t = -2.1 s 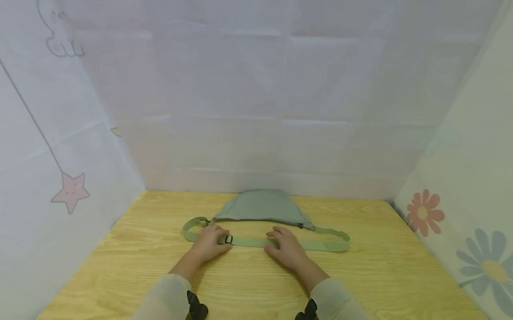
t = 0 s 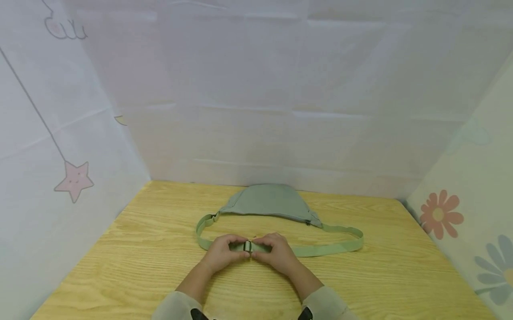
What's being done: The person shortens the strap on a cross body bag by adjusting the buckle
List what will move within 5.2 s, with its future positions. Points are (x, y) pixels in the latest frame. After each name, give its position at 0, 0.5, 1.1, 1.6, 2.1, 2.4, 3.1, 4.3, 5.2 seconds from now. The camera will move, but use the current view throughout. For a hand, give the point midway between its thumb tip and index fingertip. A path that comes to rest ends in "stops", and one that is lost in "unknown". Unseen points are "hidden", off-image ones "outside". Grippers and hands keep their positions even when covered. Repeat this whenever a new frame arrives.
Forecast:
right hand: (256, 249) (254, 251) (263, 253) (262, 249) (261, 252) (261, 251) (258, 250) (266, 254) (261, 254)

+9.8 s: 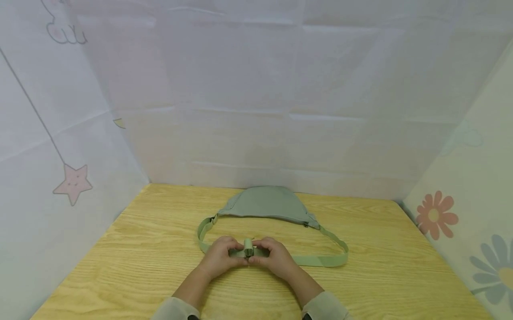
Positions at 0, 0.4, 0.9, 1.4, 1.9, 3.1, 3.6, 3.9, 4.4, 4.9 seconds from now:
left hand: (252, 259) (251, 257) (242, 256) (237, 254) (236, 252) (225, 251) (230, 254) (238, 256) (249, 255) (253, 254)

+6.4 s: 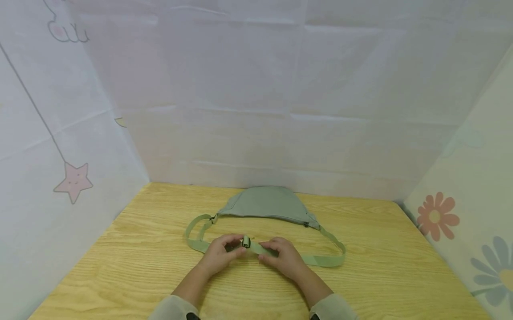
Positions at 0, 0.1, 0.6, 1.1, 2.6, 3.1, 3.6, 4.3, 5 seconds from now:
left hand: (251, 245) (251, 245) (252, 247) (259, 250) stops

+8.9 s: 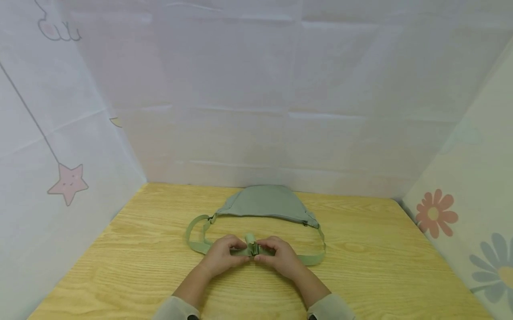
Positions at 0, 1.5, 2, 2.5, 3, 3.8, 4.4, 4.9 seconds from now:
left hand: (254, 255) (245, 253) (238, 253) (231, 250) (227, 249) (223, 246) (224, 248) (230, 249)

